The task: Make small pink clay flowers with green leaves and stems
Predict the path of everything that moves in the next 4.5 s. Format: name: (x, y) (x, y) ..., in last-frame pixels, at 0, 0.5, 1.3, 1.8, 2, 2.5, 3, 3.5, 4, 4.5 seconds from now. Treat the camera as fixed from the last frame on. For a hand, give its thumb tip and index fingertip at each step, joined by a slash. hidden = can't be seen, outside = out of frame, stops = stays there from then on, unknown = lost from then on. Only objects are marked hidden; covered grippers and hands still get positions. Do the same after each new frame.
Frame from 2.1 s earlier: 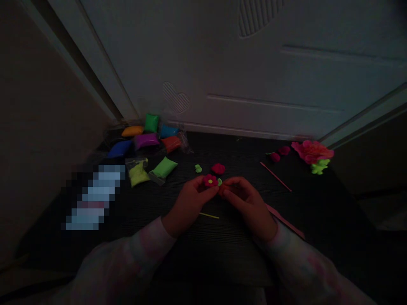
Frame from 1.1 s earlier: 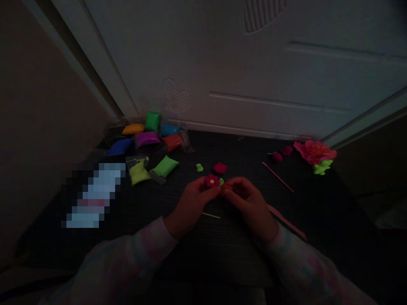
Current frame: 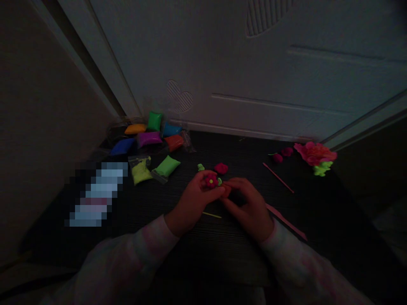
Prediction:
pink clay flower in a small orange pot: (215, 183) (214, 182) (217, 179) (223, 178) (224, 177) (261, 157) (257, 160) (260, 162) stops
left hand: (225, 189)/(217, 176) (224, 188)/(215, 174) (225, 187)/(213, 169) (224, 189)/(218, 169) (223, 190)/(218, 169) (218, 183)/(213, 167) (210, 175)/(204, 162) (210, 174)/(204, 162) (210, 174)/(204, 162) (220, 208)/(220, 210)
right hand: (223, 197)/(222, 187) (223, 197)/(224, 185) (227, 194)/(223, 187) (229, 188)/(224, 183) (230, 186)/(225, 183) (262, 165)/(258, 163) (259, 167)/(254, 165) (258, 169)/(255, 166) (261, 170)/(257, 165) (290, 160)/(286, 157)

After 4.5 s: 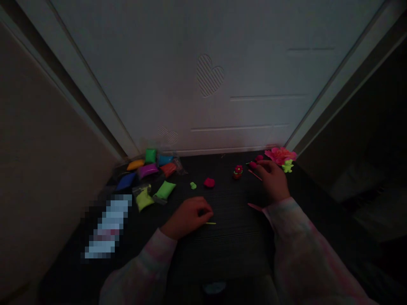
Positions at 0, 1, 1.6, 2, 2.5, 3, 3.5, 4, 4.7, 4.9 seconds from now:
pink plastic clay knife: (260, 209) (267, 212) (225, 231) (225, 234) (225, 233) (224, 232) (227, 230) (251, 214) stops
long yellow-green clay strip: (208, 223) (211, 222) (212, 226) (212, 226) (214, 225) (208, 226) (210, 227) (209, 225) (195, 199) (196, 200)
left hand: (212, 214)/(213, 216) (206, 227)/(208, 228) (209, 232)/(210, 228) (206, 233)/(214, 216) (206, 233)/(215, 218) (209, 232)/(209, 226) (205, 230)/(209, 231) (205, 229)/(208, 230) (193, 199)/(195, 201) (193, 201)/(195, 201)
right hand: (257, 165)/(255, 164) (269, 215)/(267, 216) (231, 240)/(222, 229) (231, 241)/(222, 229) (229, 240)/(220, 228) (227, 241)/(219, 230) (232, 236)/(224, 226) (252, 213)/(249, 211) stops

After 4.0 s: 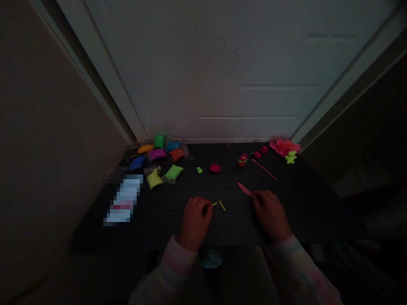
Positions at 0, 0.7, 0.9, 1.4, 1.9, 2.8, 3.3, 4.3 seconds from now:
long yellow-green clay strip: (213, 204) (201, 182) (202, 183) (203, 185) (201, 184) stops
left hand: (210, 207)/(213, 208) (199, 182)/(200, 184) (199, 183)/(200, 184) (200, 188)/(204, 187) (200, 185)/(201, 185) (195, 181)/(198, 181) stops
right hand: (253, 196)/(251, 195) (255, 196)/(253, 193) (254, 196)/(252, 193) (254, 196)/(252, 193) (254, 196)/(252, 193) (220, 207)/(220, 206) (221, 196)/(217, 197) (228, 222)/(216, 204)

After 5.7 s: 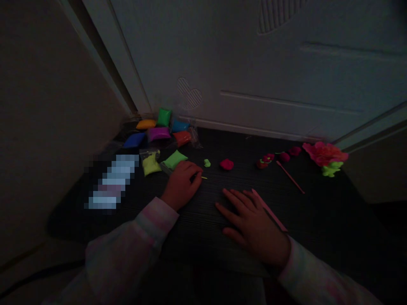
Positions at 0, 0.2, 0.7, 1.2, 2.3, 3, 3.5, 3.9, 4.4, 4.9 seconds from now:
right hand: (225, 227)/(215, 207) (227, 224)/(220, 200) (226, 230)/(216, 204) (225, 230)/(215, 205) (224, 233)/(214, 206) (231, 213)/(228, 205) (230, 211)/(229, 210) (225, 225)/(217, 202) (226, 223)/(216, 203) (225, 221)/(217, 201)

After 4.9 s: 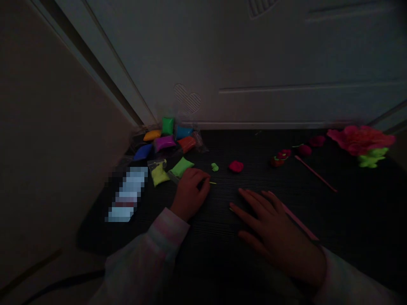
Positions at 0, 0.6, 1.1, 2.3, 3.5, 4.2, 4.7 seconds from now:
short yellow-green clay strip: (231, 205) (236, 213) (234, 209) (229, 211) hidden hidden (232, 201)
right hand: (240, 229)/(229, 208) (241, 221)/(242, 216) (238, 212)/(239, 213) (241, 237)/(228, 212) (239, 232)/(226, 206) (240, 234)/(227, 207) (240, 228)/(230, 202)

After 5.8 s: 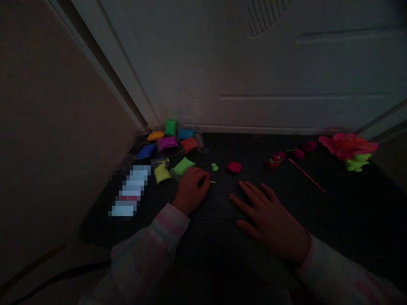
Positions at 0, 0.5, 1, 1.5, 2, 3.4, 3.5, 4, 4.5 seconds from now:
right hand: (238, 223)/(229, 199) (244, 209)/(238, 197) (241, 210)/(239, 204) (240, 208)/(238, 207) (234, 230)/(227, 204) (237, 224)/(231, 199) (238, 222)/(234, 197) (237, 226)/(230, 200) (243, 205)/(238, 197)

